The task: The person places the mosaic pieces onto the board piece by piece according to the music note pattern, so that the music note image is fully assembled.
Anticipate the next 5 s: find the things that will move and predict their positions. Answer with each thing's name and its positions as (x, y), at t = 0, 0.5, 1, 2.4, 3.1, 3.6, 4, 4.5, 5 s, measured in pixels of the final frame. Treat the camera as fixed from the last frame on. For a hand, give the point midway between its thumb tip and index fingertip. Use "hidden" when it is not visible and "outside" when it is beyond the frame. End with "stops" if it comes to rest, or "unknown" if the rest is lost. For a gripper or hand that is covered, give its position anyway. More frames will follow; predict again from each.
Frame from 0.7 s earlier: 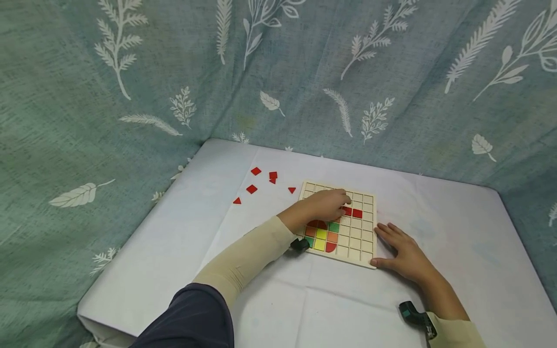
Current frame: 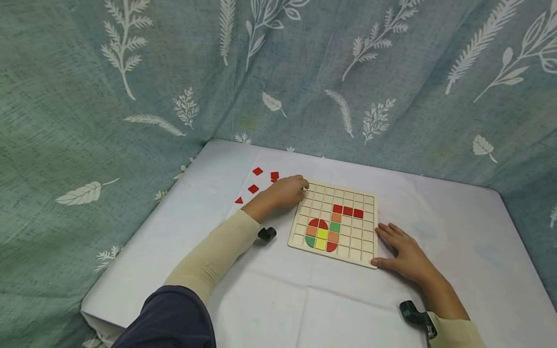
red triangle mosaic tile: (293, 190) (293, 190) (291, 190) hidden hidden hidden (282, 189) (295, 186) (326, 194)
left hand: (296, 191) (281, 190) (280, 190) (276, 184) (277, 185) (274, 186) (273, 191) (286, 189) (316, 198)

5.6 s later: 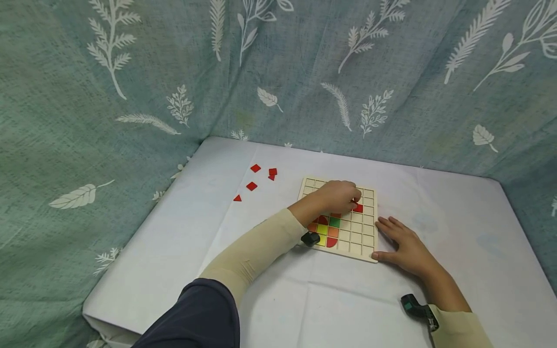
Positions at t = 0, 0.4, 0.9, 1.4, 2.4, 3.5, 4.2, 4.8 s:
red triangle mosaic tile: (354, 200) (363, 204) (373, 208) (372, 209) (368, 210) stops
left hand: (345, 205) (353, 209) (361, 212) (360, 211) (357, 210) (350, 202) stops

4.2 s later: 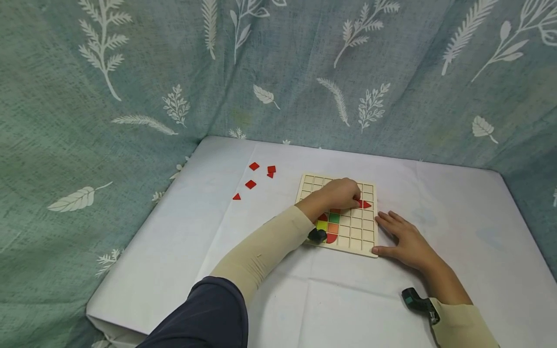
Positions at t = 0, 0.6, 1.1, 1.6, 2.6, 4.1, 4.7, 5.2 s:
red square mosaic tile: (251, 184) (251, 184) (251, 184) (251, 184) (251, 184) (280, 178) (311, 179) (327, 184)
left hand: (348, 205) (347, 202) (316, 186) (288, 186) (245, 186) (270, 180) (300, 182) (317, 188)

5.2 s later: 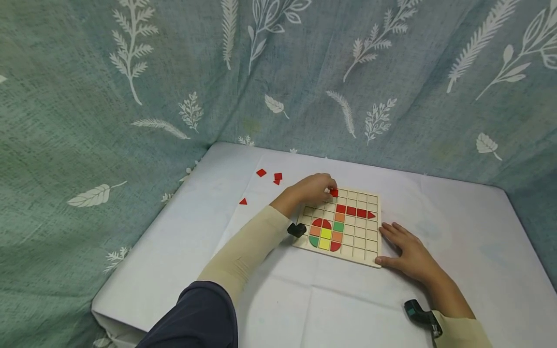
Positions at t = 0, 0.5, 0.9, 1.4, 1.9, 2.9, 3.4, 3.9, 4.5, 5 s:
red square mosaic tile: (333, 192) (342, 198) stops
red square mosaic tile: (278, 176) (278, 176) (278, 176) (278, 176) (278, 176) (278, 176) (278, 176) (279, 175) (284, 171) (310, 177)
left hand: (323, 195) (333, 198) (334, 198) (332, 198) (322, 192) (274, 175) (271, 179) (271, 176) (276, 173) (302, 177)

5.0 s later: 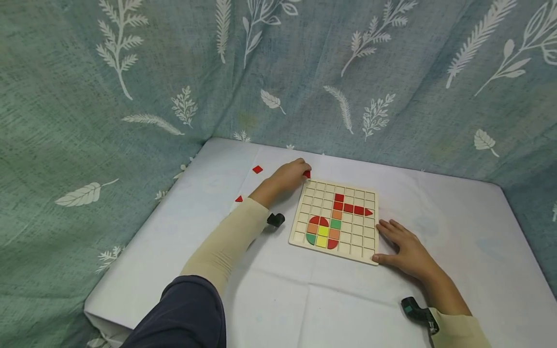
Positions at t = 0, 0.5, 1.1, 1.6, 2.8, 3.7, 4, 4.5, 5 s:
red square mosaic tile: (307, 174) (329, 185) (341, 194) (351, 199) stops
left hand: (298, 174) (320, 187) (333, 195) (341, 201) (343, 200) (341, 198) (336, 192) (310, 186) (276, 182)

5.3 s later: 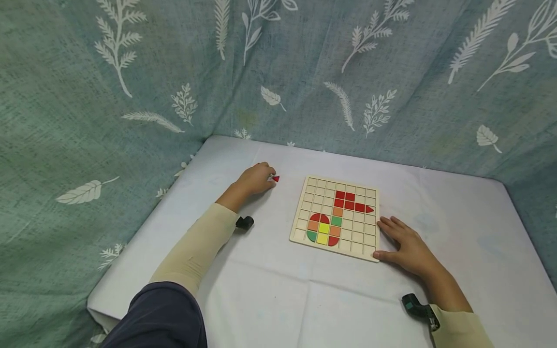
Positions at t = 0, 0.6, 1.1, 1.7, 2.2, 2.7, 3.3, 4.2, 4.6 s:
red triangle mosaic tile: (276, 179) (277, 177) (281, 176) (286, 176) (308, 180) (330, 184) (345, 184) (357, 196) (363, 201)
left hand: (265, 180) (267, 179) (266, 177) (278, 176) (302, 179) (323, 184) (341, 185) (355, 202) (354, 193)

